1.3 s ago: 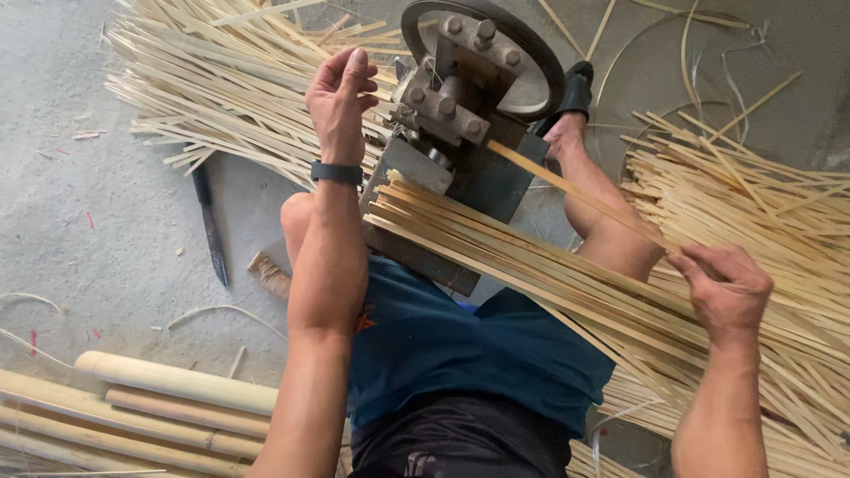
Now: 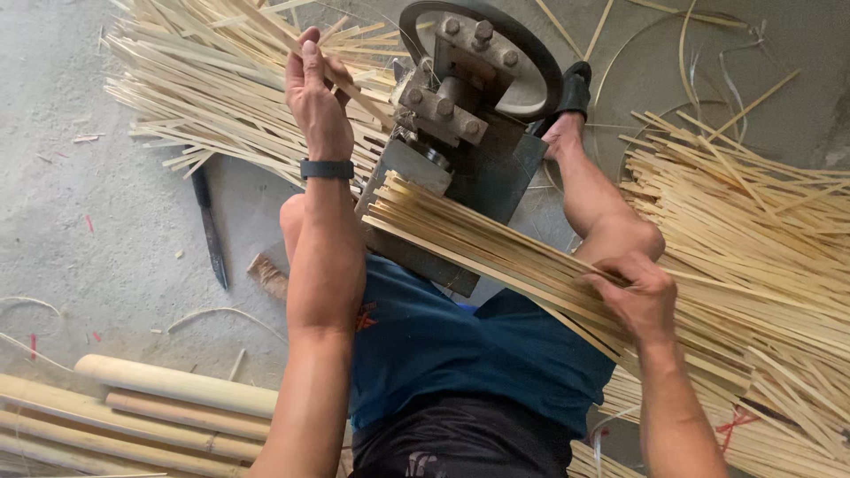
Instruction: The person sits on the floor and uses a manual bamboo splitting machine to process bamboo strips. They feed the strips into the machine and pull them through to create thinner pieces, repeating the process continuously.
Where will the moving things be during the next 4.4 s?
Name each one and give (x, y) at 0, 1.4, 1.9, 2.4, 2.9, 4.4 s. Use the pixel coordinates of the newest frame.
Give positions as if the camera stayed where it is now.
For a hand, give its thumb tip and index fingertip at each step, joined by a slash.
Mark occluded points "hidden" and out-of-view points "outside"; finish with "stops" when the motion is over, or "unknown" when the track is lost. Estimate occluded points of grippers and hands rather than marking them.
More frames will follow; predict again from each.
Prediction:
bunch of thin bamboo strips: (303, 50) (304, 44) (318, 58) (326, 63) (284, 66) (281, 60)
bamboo strip: hidden (628, 252) (519, 165) (288, 29) hidden hidden
left hand: (307, 46)/(315, 29) (311, 44)/(333, 41) (293, 47)/(334, 41) (326, 46)/(343, 38) (269, 51)/(288, 34) (275, 56)/(300, 49)
right hand: (586, 276)/(597, 271) (658, 264)/(662, 258) (614, 228)/(626, 217) (587, 268)/(589, 260) (676, 274)/(682, 274) (653, 243)/(662, 230)

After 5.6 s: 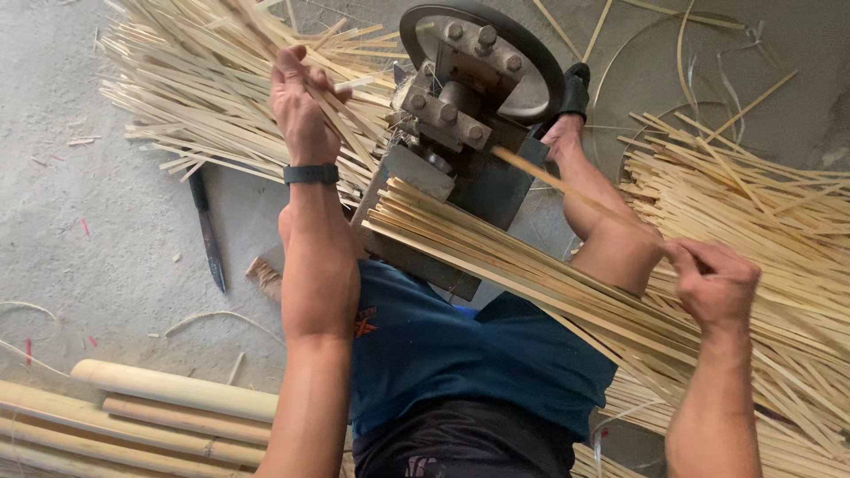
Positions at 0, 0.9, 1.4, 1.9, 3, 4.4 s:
bunch of thin bamboo strips: (284, 58) (316, 57) (292, 59) (332, 61) (307, 52) (309, 53)
bamboo strip: (657, 240) (286, 32) hidden hidden hidden hidden
bamboo strip: hidden hidden (598, 214) (373, 81) hidden hidden
left hand: (280, 55)/(304, 48) (326, 48)/(339, 56) (292, 58)/(314, 52) (339, 47)/(356, 65) (330, 45)/(338, 51) (329, 47)/(337, 50)
right hand: (667, 244)/(671, 244) (591, 266)/(593, 258) (621, 235)/(630, 224) (560, 262)/(564, 256) (613, 221)/(619, 212) (608, 236)/(632, 212)

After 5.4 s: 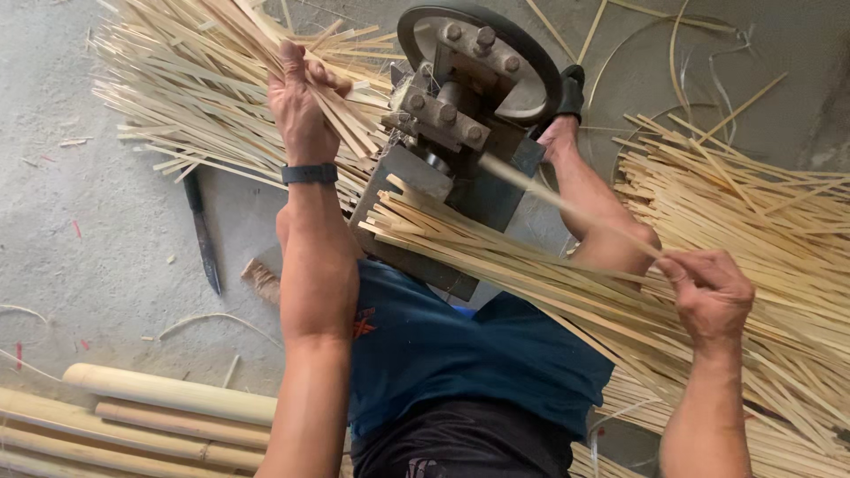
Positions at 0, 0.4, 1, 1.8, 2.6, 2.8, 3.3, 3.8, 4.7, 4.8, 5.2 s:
bunch of thin bamboo strips: (286, 60) (310, 56) (309, 62) (274, 61) (316, 67) (318, 65) (282, 60) (326, 65) (287, 68) (298, 67) (322, 67)
bamboo strip: (648, 248) (539, 183) hidden hidden hidden hidden hidden hidden hidden hidden hidden
bamboo strip: hidden hidden (622, 275) (564, 198) hidden hidden hidden hidden hidden hidden hidden
bamboo strip: hidden hidden hidden hidden (494, 156) (354, 70) hidden hidden hidden hidden hidden
bamboo strip: hidden hidden hidden hidden hidden hidden (575, 201) (398, 101) hidden hidden hidden
bamboo strip: hidden hidden hidden hidden hidden hidden hidden hidden (629, 236) (622, 231) (490, 157)
left hand: (284, 47)/(303, 53) (336, 49)/(340, 56) (328, 47)/(340, 60) (284, 48)/(295, 56) (334, 49)/(340, 59) (334, 49)/(343, 55) (293, 47)/(304, 54) (346, 52)/(351, 59) (306, 53)/(313, 61) (319, 57)/(321, 60) (346, 61)/(346, 64)
right hand: (661, 262)/(666, 255) (597, 232)/(610, 218) (610, 265)/(614, 252) (586, 218)/(595, 203) (588, 234)/(605, 221) (574, 261)/(572, 253) (592, 218)/(595, 207) (552, 264)/(556, 257) (640, 247)/(648, 241) (631, 243)/(639, 234) (597, 244)/(633, 209)

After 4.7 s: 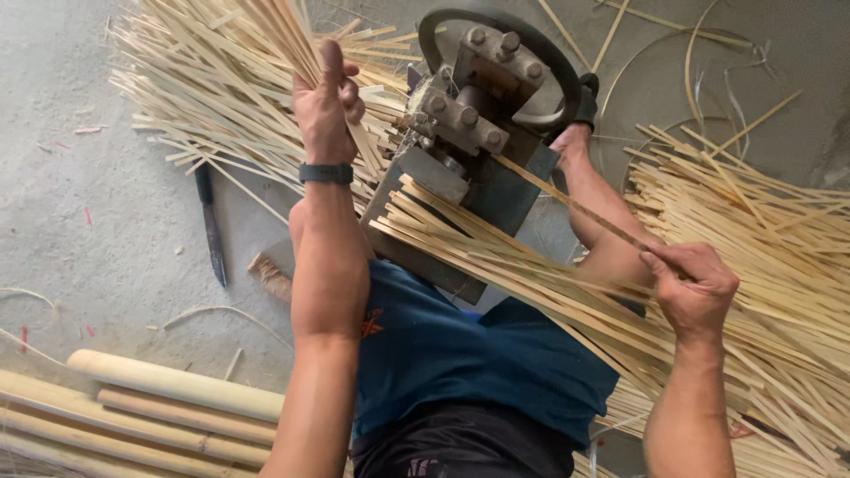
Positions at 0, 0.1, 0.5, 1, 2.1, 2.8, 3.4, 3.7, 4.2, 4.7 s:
bunch of thin bamboo strips: (305, 64) (317, 63) (340, 64) (326, 60) (348, 63) (331, 62) (344, 60) (305, 57) (349, 63) (324, 63)
bamboo strip: (637, 244) (631, 239) (502, 160) hidden hidden hidden hidden hidden hidden hidden
bamboo strip: hidden hidden hidden (619, 267) (378, 79) hidden hidden hidden hidden hidden
bamboo strip: hidden hidden hidden hidden hidden hidden (606, 263) (655, 245) (500, 160) hidden
left hand: (325, 50)/(331, 58) (339, 55)/(338, 57) (365, 60)/(363, 63) (349, 53)/(356, 66) (371, 57)/(374, 62) (357, 58)/(358, 60) (370, 55)/(374, 61) (325, 44)/(334, 59) (376, 57)/(376, 60) (339, 51)/(349, 61)
right hand: (648, 256)/(657, 250) (639, 252)/(648, 243) (605, 251)/(643, 218) (647, 281)/(650, 272) (576, 278)/(579, 269) (607, 239)/(619, 228) (602, 269)/(606, 259) (665, 252)/(665, 246) (569, 264)/(569, 261) (651, 270)/(653, 263)

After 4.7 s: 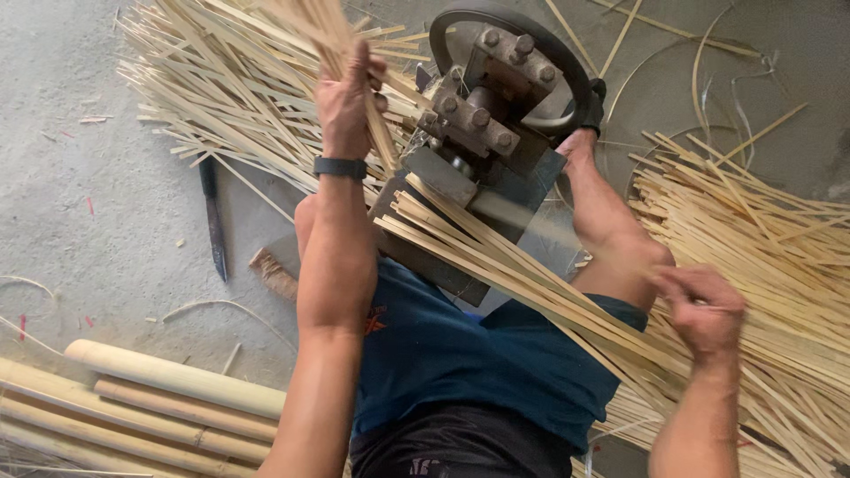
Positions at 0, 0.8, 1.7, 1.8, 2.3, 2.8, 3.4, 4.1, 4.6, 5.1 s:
bunch of thin bamboo strips: (340, 58) (363, 57) (310, 48) (312, 47) (348, 55) (341, 53) (338, 52) (325, 53) (335, 54) (354, 57)
bamboo strip: (651, 271) (427, 101) hidden hidden hidden hidden hidden hidden hidden hidden
bamboo strip: hidden hidden (654, 260) (626, 242) (511, 163) hidden hidden hidden hidden hidden
bamboo strip: hidden hidden hidden hidden hidden (622, 280) (548, 188) hidden hidden hidden
bamboo strip: hidden hidden hidden hidden hidden hidden hidden (638, 283) (620, 230) (421, 93)
left hand: (356, 47)/(364, 58) (393, 54)/(391, 57) (333, 43)/(340, 54) (342, 47)/(348, 51) (388, 60)/(372, 54) (364, 49)/(364, 58) (374, 57)/(357, 51) (339, 42)/(344, 52) (376, 59)/(361, 51) (394, 59)/(381, 55)
right hand: (656, 278)/(659, 271) (556, 279)/(560, 270) (664, 257)/(669, 265) (646, 246)/(650, 252) (604, 261)/(617, 249) (623, 285)/(624, 277) (606, 241)/(621, 228) (638, 286)/(643, 284) (642, 242)/(648, 248) (613, 241)/(627, 231)

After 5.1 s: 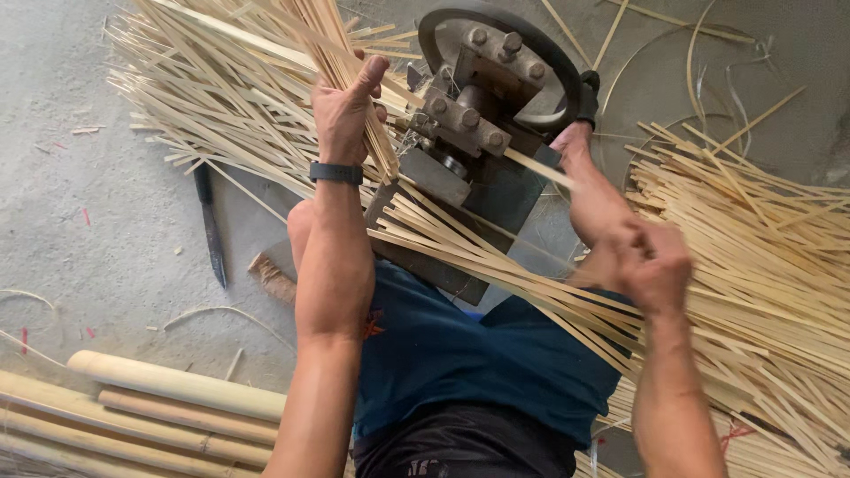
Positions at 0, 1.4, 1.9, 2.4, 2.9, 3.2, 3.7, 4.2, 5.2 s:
bunch of thin bamboo strips: (336, 61) (328, 58) (339, 59) (327, 62) (315, 67) (340, 67) (316, 63) (323, 64) (305, 68)
bamboo strip: hidden (664, 251) (534, 178) hidden hidden hidden hidden hidden hidden
bamboo strip: hidden hidden hidden (638, 267) (559, 194) (418, 104) hidden hidden hidden
bamboo strip: hidden hidden hidden hidden hidden hidden (664, 265) (533, 182) hidden
left hand: (375, 61)/(364, 57) (369, 68)/(346, 41) (380, 63)/(358, 39) (347, 55)/(346, 43) (342, 57)/(326, 40) (367, 54)/(354, 33) (326, 50)/(330, 44) (364, 62)/(348, 46) (335, 61)/(325, 48)
right hand: (604, 233)/(618, 223) (687, 267)/(694, 268) (590, 260)/(595, 253) (651, 270)/(647, 270) (595, 220)/(607, 216) (542, 290)/(547, 281) (670, 266)/(673, 271) (597, 259)/(614, 248) (608, 239)/(619, 222)

